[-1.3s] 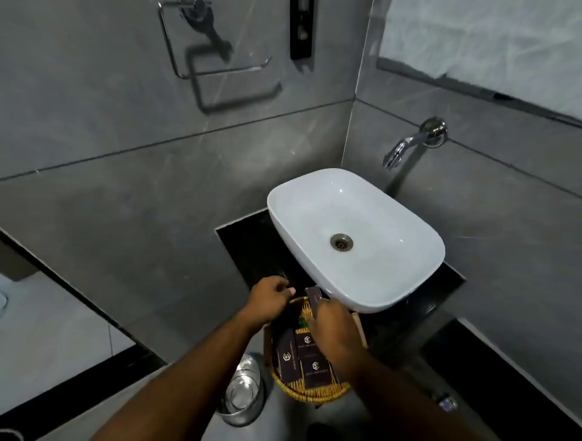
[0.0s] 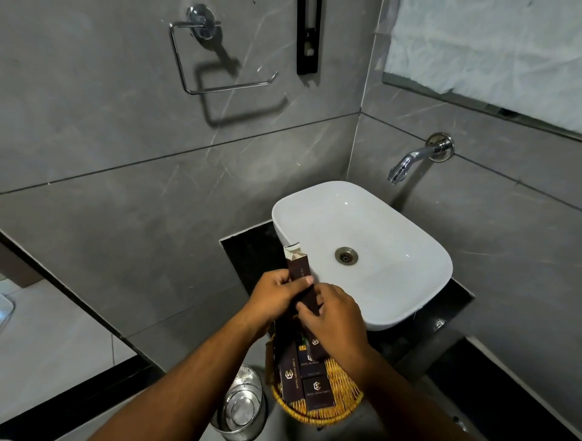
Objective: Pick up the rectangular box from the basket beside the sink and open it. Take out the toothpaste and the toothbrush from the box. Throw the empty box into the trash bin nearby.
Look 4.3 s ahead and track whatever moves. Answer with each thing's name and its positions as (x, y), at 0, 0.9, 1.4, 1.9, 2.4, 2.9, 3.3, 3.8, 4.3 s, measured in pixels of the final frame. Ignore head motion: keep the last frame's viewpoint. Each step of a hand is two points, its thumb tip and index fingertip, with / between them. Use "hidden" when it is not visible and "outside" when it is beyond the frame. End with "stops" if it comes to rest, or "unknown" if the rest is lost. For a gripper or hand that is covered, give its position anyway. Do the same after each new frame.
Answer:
long dark brown dental kit box: (305, 302) (273, 315) (270, 307) (277, 271) (260, 282) (256, 288) (233, 305) (220, 365) (226, 402)
small red and blue toothpaste tube: hidden hidden hidden (315, 317) (331, 288) (338, 268) (308, 314) (302, 340) (305, 345)
white toothbrush: hidden hidden hidden hidden (317, 290) (318, 299) (317, 340) (314, 359) (317, 367)
left hand: (313, 280)/(311, 287) (307, 284)/(315, 285) (300, 303)/(301, 306) (296, 295)/(286, 287) (280, 288)/(279, 282) (262, 272)/(261, 240) (238, 296)/(235, 279) (218, 361)/(216, 350) (218, 376)/(200, 370)
right hand: (297, 302)/(308, 291) (318, 268)/(318, 263) (321, 280)/(316, 281) (312, 292)/(293, 300) (329, 283)/(329, 281) (334, 241)/(332, 237) (298, 287)/(300, 287) (291, 317)/(296, 318) (294, 320)/(300, 324)

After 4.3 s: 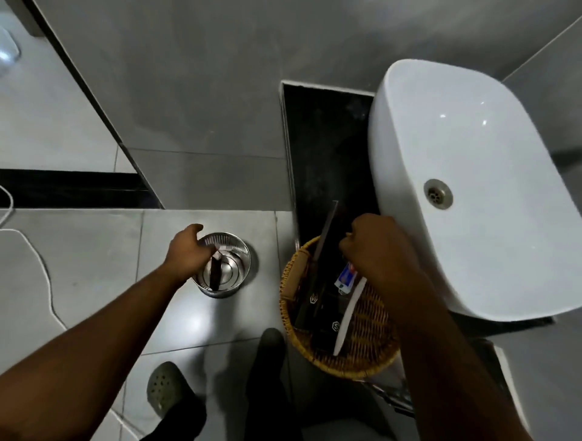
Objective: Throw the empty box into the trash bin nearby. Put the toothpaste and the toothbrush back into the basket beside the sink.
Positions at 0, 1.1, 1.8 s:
long dark brown dental kit box: (216, 272) (253, 310) hidden
small red and blue toothpaste tube: (347, 276) (376, 321) (395, 331)
white toothbrush: (351, 309) (410, 333) (398, 316)
left hand: (218, 245)/(200, 227) (365, 320)/(367, 325) (396, 304)/(392, 316)
right hand: (346, 239)/(354, 249) (431, 288)/(417, 267) (432, 259)/(443, 253)

